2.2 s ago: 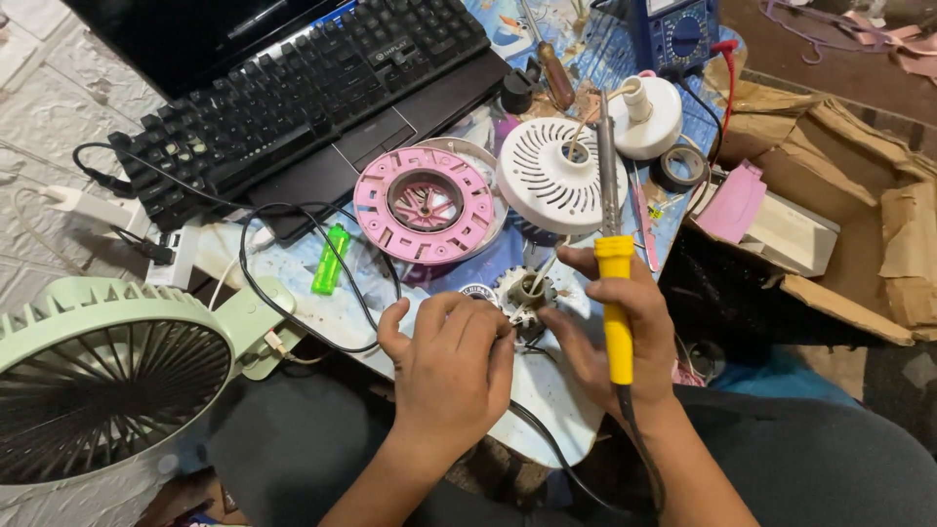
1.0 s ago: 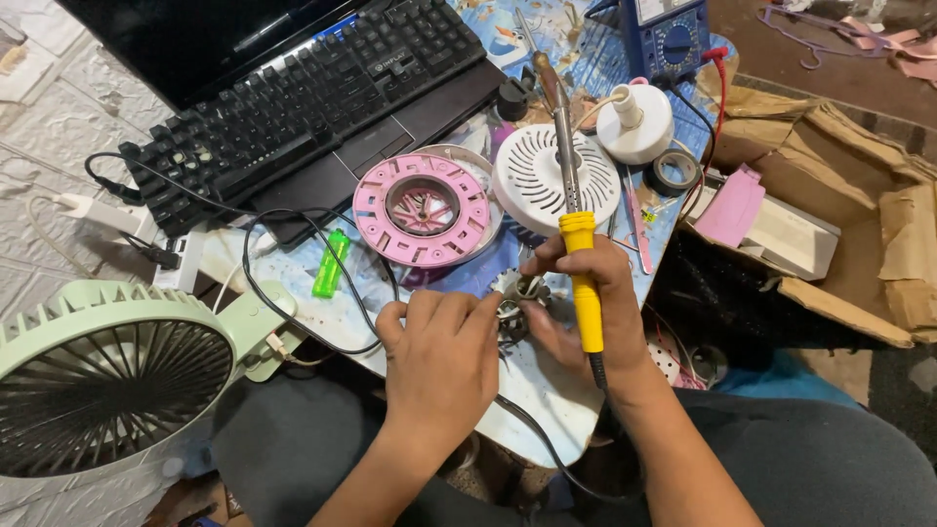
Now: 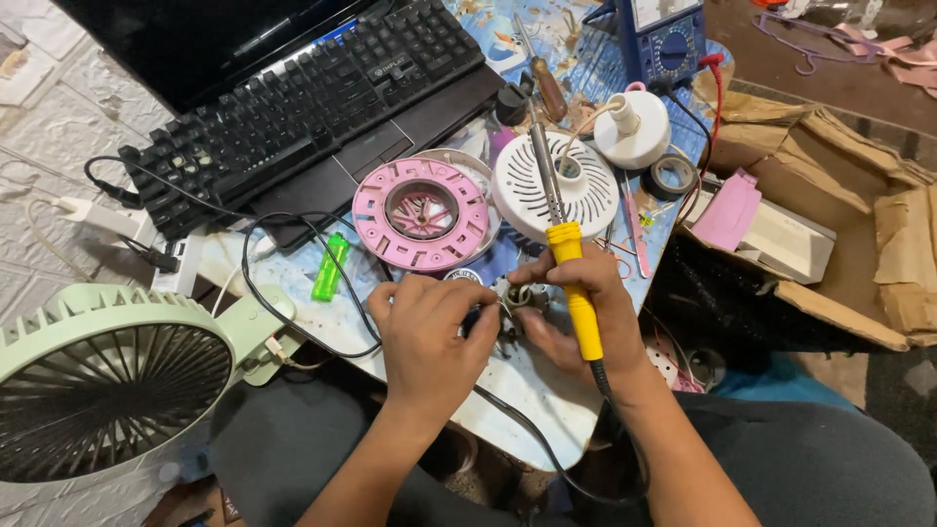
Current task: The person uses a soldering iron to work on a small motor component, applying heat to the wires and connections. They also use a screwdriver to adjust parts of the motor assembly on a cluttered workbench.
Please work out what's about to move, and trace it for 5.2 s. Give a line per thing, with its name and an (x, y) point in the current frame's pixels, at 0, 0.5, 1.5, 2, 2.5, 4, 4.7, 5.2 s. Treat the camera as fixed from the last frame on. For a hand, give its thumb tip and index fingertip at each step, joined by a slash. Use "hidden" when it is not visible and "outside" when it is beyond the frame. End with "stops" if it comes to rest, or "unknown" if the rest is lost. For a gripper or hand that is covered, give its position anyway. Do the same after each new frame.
yellow-handled soldering iron: (564, 240) (566, 241) (648, 406) (649, 405) (649, 409) (634, 407) stops
left hand: (493, 297)/(492, 299) (491, 303)/(491, 298) (508, 319)/(511, 323) (505, 324)/(497, 336) (508, 320)/(503, 328) stops
right hand: (523, 315)/(550, 273) (528, 310)/(555, 272) (698, 444)/(665, 412) (689, 440)/(674, 408) (687, 444)/(670, 418) (672, 442)/(658, 415) stops

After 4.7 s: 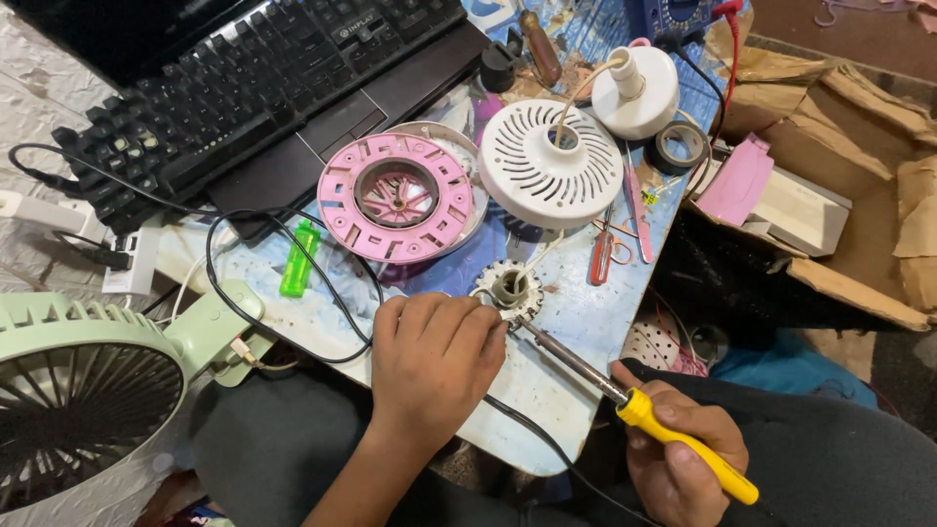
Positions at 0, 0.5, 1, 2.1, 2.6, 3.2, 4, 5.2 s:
yellow-handled soldering iron: (635, 408) (635, 409) (636, 408) (636, 408) (636, 408) (636, 408) (635, 408) (668, 409)
right hand: (676, 446)/(661, 417) (676, 448)/(660, 417) (677, 445)/(660, 416) (676, 445)/(659, 416) (676, 446)/(660, 417) (676, 445)/(660, 418) (675, 442)/(659, 417) (714, 450)/(695, 416)

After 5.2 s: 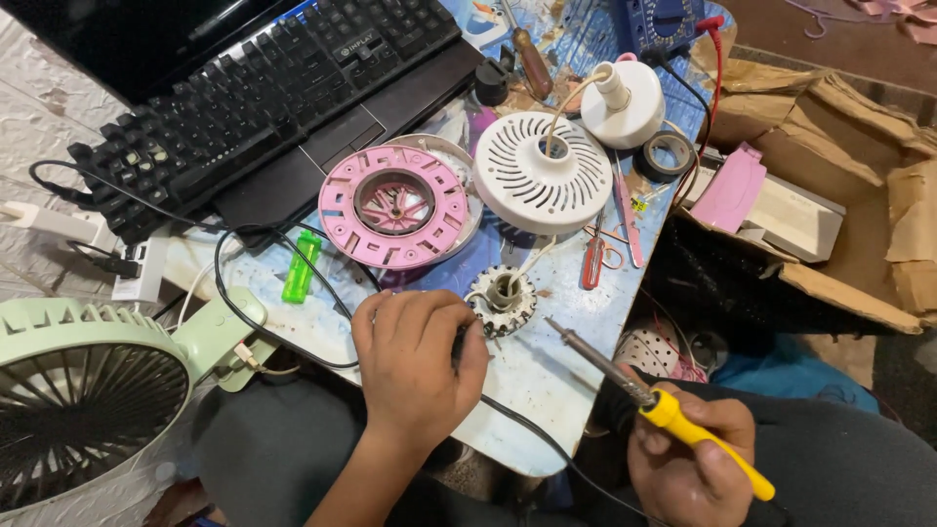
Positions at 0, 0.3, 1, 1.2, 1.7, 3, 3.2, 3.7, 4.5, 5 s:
yellow-handled soldering iron: (660, 408) (684, 422) (707, 462) (686, 439) (654, 431) (631, 425) (638, 421) (632, 424) (633, 424) (651, 427)
small fan motor stator: (501, 300) (503, 302) (498, 301) (498, 305) (492, 318) stops
left hand: (475, 321)/(470, 322) (500, 342)/(487, 275) (505, 332)/(494, 265) (506, 337)/(487, 261) (493, 344)/(495, 291) (497, 344)/(502, 288) stops
right hand: (705, 448)/(687, 415) (731, 479)/(719, 437) (731, 483)/(705, 483) (723, 493)/(706, 453) (693, 472)/(675, 433) (664, 461)/(652, 427) (670, 459)/(656, 423) (664, 463)/(652, 424) (668, 462)/(655, 423) (692, 468)/(678, 431)

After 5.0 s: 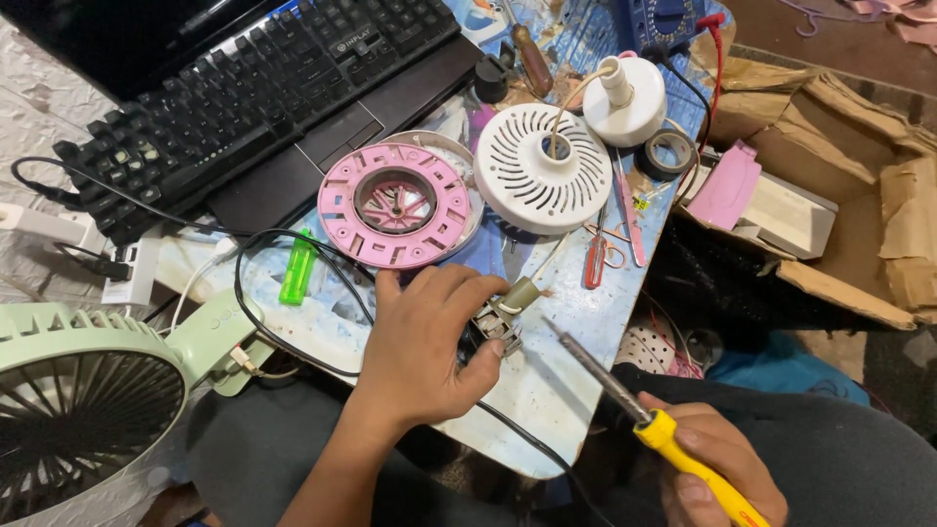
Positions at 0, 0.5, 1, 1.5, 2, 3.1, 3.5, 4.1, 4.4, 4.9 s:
yellow-handled soldering iron: (654, 429) (646, 437) (636, 433) (692, 432) (638, 443) (632, 440) (634, 437) (636, 433) (681, 436) (675, 424)
right hand: (696, 470)/(682, 432) (680, 472)/(665, 440) (672, 467)/(654, 434) (720, 484)/(726, 442) (671, 475)/(656, 447) (663, 473)/(652, 449) (665, 465)/(651, 447) (666, 466)/(655, 443) (713, 472)/(709, 445) (700, 472)/(693, 438)

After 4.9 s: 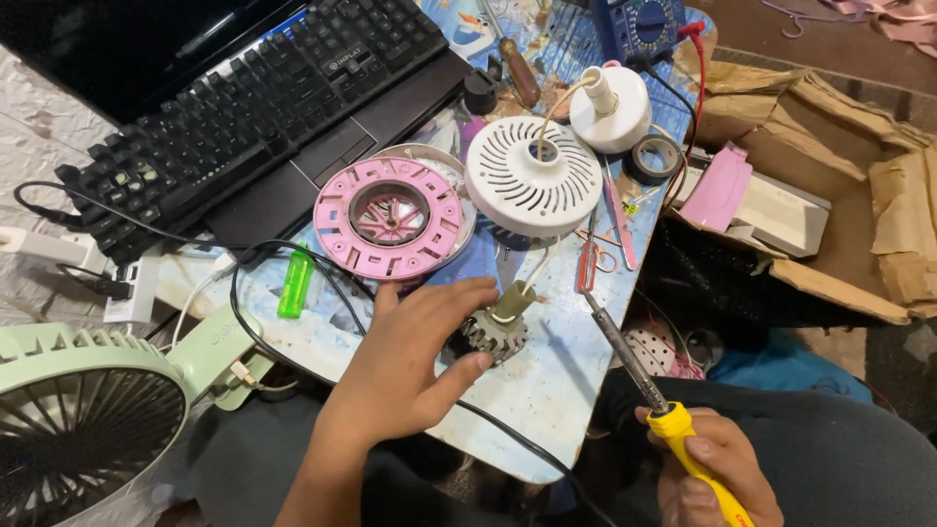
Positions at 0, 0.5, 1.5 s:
yellow-handled soldering iron: (671, 423) (664, 440) (652, 413)
left hand: (488, 354)/(496, 297) (476, 356)/(483, 297) (540, 430)/(536, 400)
right hand: (696, 470)/(689, 436) (692, 478)/(687, 455) (644, 472)/(667, 433)

